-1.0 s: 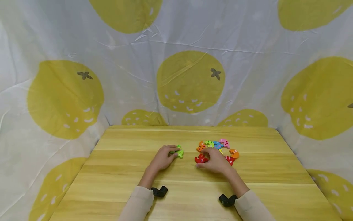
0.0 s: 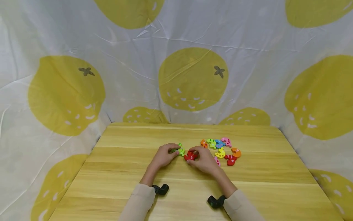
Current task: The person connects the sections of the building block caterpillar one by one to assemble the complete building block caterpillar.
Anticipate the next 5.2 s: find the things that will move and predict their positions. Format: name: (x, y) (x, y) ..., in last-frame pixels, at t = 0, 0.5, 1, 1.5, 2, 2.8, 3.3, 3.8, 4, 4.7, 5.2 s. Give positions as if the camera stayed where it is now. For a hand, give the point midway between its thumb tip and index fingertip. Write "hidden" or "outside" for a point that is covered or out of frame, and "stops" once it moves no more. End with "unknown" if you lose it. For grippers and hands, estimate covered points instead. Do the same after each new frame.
red caterpillar body block: (190, 157) (186, 155) (186, 156) (185, 156) (184, 156) (181, 156) stops
orange dotted caterpillar block: (204, 144) (204, 144) (204, 144) (202, 147) (202, 148) (201, 152) (192, 157) (188, 158) stops
right hand: (184, 157) (180, 156) (180, 157) (193, 148) (197, 152) (196, 152) (187, 159) (183, 161) (183, 161) (183, 162) (201, 161)

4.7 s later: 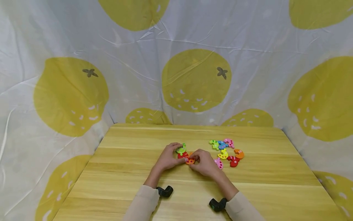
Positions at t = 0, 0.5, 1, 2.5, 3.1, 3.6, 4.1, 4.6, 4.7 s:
pink dotted caterpillar body block: (219, 164) (219, 164) (218, 164) (200, 154) (192, 154) stops
right hand: (186, 163) (204, 162) (213, 166) (195, 155) (187, 155) (187, 158) (187, 158) (205, 148) (209, 147)

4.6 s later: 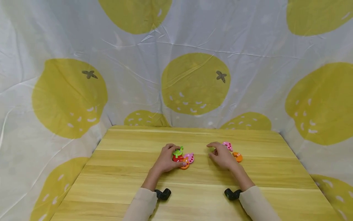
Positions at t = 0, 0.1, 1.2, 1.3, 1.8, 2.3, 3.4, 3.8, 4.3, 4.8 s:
green caterpillar body block: (213, 149) (213, 148) (212, 148) (212, 148) (205, 151) (196, 153) (194, 156) stops
right hand: (204, 151) (208, 149) (207, 148) (207, 149) (200, 152) (191, 154) (188, 157) (191, 155) (211, 149) (216, 149)

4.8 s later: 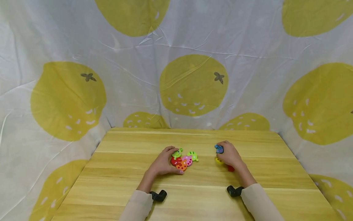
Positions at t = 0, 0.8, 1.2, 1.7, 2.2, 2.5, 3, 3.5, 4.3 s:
blue caterpillar body block: (219, 149) (218, 149) (215, 151) (207, 154) (199, 156) (197, 157) stops
right hand: (214, 149) (212, 149) (209, 152) (200, 155) (192, 157) (191, 157) (190, 158) (202, 154) (216, 158)

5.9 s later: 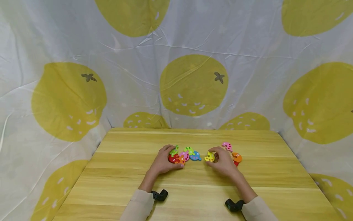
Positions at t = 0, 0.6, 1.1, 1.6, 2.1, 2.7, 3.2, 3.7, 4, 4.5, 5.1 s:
yellow caterpillar body block: (210, 157) (203, 159) (201, 159) stops
red caterpillar body block: (236, 163) (236, 163) (236, 163) (236, 163) (234, 164) (232, 165) (230, 166) (226, 163) (223, 159) (215, 155) (208, 152)
right hand: (204, 158) (197, 160) (196, 160) (196, 160) (210, 160) (225, 166) (225, 168) (221, 165) (218, 162) (210, 158) (204, 155)

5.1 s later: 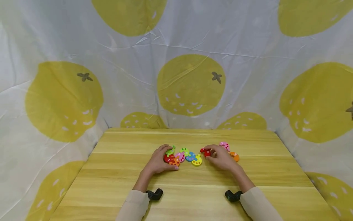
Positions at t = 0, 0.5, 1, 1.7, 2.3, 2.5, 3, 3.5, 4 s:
small pink caterpillar tail block: (225, 146) (225, 146) (225, 146) (225, 146) (225, 146) (225, 146) (225, 146) (223, 147) (218, 149)
right hand: (201, 154) (197, 155) (197, 157) (208, 154) (219, 148) (221, 146) (222, 147) (220, 149) (214, 150)

